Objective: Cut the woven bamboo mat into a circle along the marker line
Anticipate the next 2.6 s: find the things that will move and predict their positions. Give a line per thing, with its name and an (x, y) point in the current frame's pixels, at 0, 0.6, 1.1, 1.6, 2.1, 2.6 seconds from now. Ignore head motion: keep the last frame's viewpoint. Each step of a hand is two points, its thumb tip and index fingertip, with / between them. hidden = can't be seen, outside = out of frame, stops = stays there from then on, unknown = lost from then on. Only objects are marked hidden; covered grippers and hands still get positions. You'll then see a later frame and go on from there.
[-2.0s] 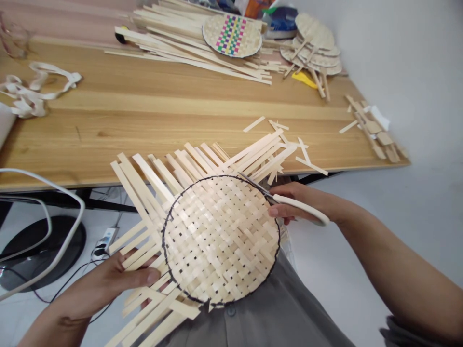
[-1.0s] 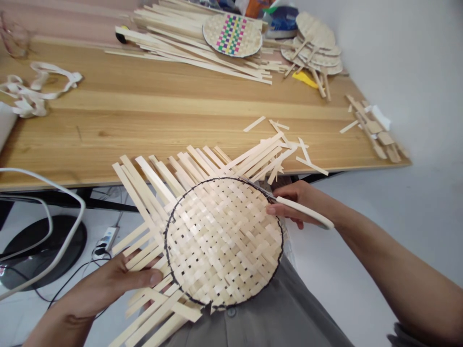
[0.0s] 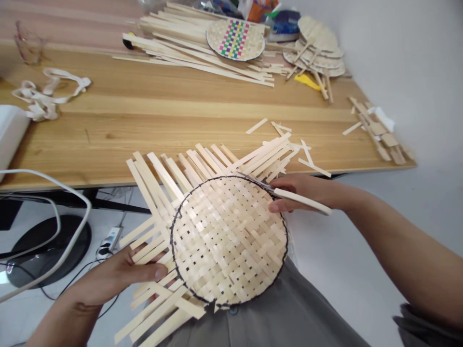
left hand: (165, 270)/(178, 246) (166, 271)/(177, 252) (168, 269)/(171, 267) (169, 268)/(168, 272) (164, 266)/(170, 262) (163, 263)/(168, 262)
right hand: (267, 213)/(277, 206) (267, 209)/(280, 207) (264, 207)/(285, 207) (271, 207)/(278, 204) (267, 199)/(287, 201) (272, 204)/(285, 202)

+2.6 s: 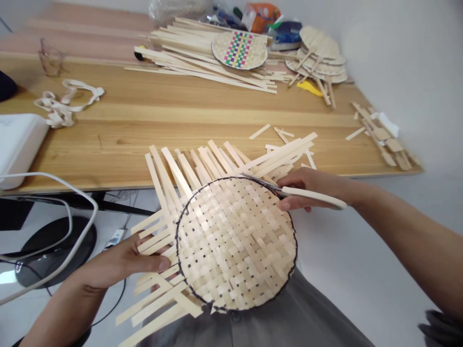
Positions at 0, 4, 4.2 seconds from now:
woven bamboo mat with black marker circle: (237, 243) (176, 123) (176, 123)
white-handled scissors: (281, 190) hidden (417, 184)
left hand: (168, 266)/(172, 265) (316, 124)/(319, 114) (259, 92)/(243, 70)

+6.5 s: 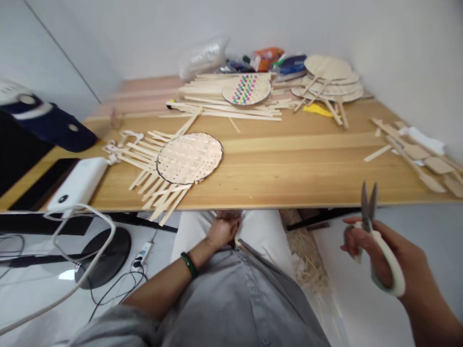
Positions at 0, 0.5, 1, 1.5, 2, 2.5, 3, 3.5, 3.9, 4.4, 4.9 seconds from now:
woven bamboo mat with black marker circle: (190, 158) (190, 158) (190, 158) (184, 155) (200, 178) (195, 186) (197, 183) (183, 167) (174, 164) (176, 168) (200, 191)
white-handled scissors: (370, 230) (314, 214) (304, 217) (297, 216) (288, 219) (295, 208) (324, 168) stops
left hand: (239, 224)/(240, 218) (188, 202)/(198, 186) (197, 191)/(203, 179) (222, 188)/(203, 165) (213, 221)/(215, 199) (184, 237)/(191, 234) (201, 206)/(207, 212) (183, 191)/(184, 192) (176, 187)/(176, 187) (181, 192)/(182, 195) (208, 217)/(214, 228)
right hand: (346, 226)/(342, 224) (298, 218)/(299, 213) (289, 219)/(291, 216) (286, 219)/(286, 215) (275, 226)/(276, 219) (283, 215)/(291, 205) (325, 171)/(329, 162) (200, 219)/(212, 188) (314, 218)/(328, 191) (267, 223)/(274, 200) (294, 237)/(288, 232)

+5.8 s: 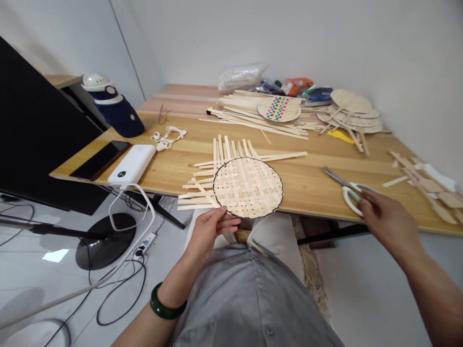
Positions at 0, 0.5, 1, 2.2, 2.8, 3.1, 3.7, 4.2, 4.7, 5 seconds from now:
woven bamboo mat with black marker circle: (247, 187) (248, 187) (235, 188) (234, 194) (238, 211) (239, 213) (238, 215) (237, 216) stops
white-handled scissors: (347, 186) (358, 193) (365, 209) (304, 239) (288, 223) (287, 222) (288, 225) (288, 228) (286, 223) (287, 224)
left hand: (227, 206)/(229, 215) (249, 213)/(255, 219) (229, 210)/(232, 219) (251, 218)/(256, 217) (253, 239)/(256, 237) (255, 242)/(256, 240) (254, 245)/(255, 242) (254, 244)/(250, 236) (257, 248)/(256, 244) (256, 248)/(257, 244)
right hand: (364, 197)/(361, 191) (351, 199)/(354, 196) (366, 217)/(353, 214) (295, 252)/(295, 244) (279, 227)/(282, 235) (281, 226)/(284, 239) (279, 227)/(289, 245) (275, 235)/(280, 240) (275, 227)/(281, 238) (276, 225)/(286, 241)

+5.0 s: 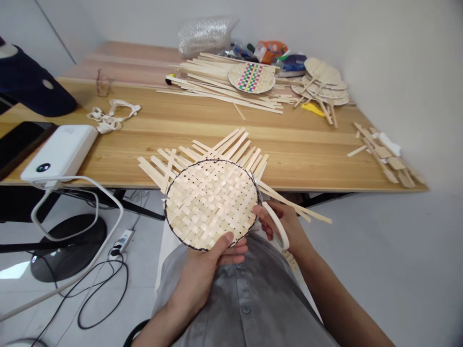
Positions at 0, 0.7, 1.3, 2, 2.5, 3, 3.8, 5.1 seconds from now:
woven bamboo mat with black marker circle: (211, 205) (218, 197) (231, 175) (222, 144) (281, 162) stops
white-handled scissors: (263, 203) (268, 198) (333, 217) (352, 217) (403, 218) (366, 222) (314, 227) (303, 211)
left hand: (232, 232)/(233, 228) (239, 224)/(235, 219) (253, 195)/(251, 191) (255, 177)/(250, 165) (341, 202)/(318, 161) (318, 220)/(326, 217) (232, 197)/(250, 187) (262, 196)/(262, 202)
right hand: (251, 206)/(262, 221) (257, 203)/(266, 216) (317, 230)/(323, 233) (343, 208)/(330, 212) (403, 213)/(382, 211) unknown

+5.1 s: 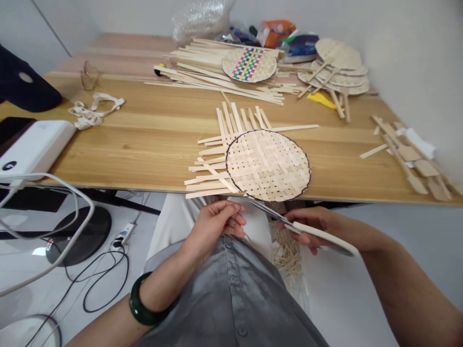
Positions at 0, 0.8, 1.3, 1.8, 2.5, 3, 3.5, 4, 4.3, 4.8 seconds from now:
woven bamboo mat with black marker circle: (268, 165) (265, 162) (297, 54) (325, 71) (233, 158) (223, 172) (208, 159) (187, 107) (174, 76) (217, 137)
white-handled scissors: (292, 226) (264, 199) outside (379, 93) (323, 197) (301, 195) (306, 196) (322, 193) (314, 195) (329, 199)
left hand: (244, 204)/(245, 210) (224, 206)/(228, 199) (260, 199)/(263, 197) (313, 123)/(317, 123) (225, 173)/(214, 155) (216, 191)/(207, 170) (197, 174)/(187, 153) unknown
right hand: (294, 242)/(282, 235) (277, 201)/(263, 189) outside unknown

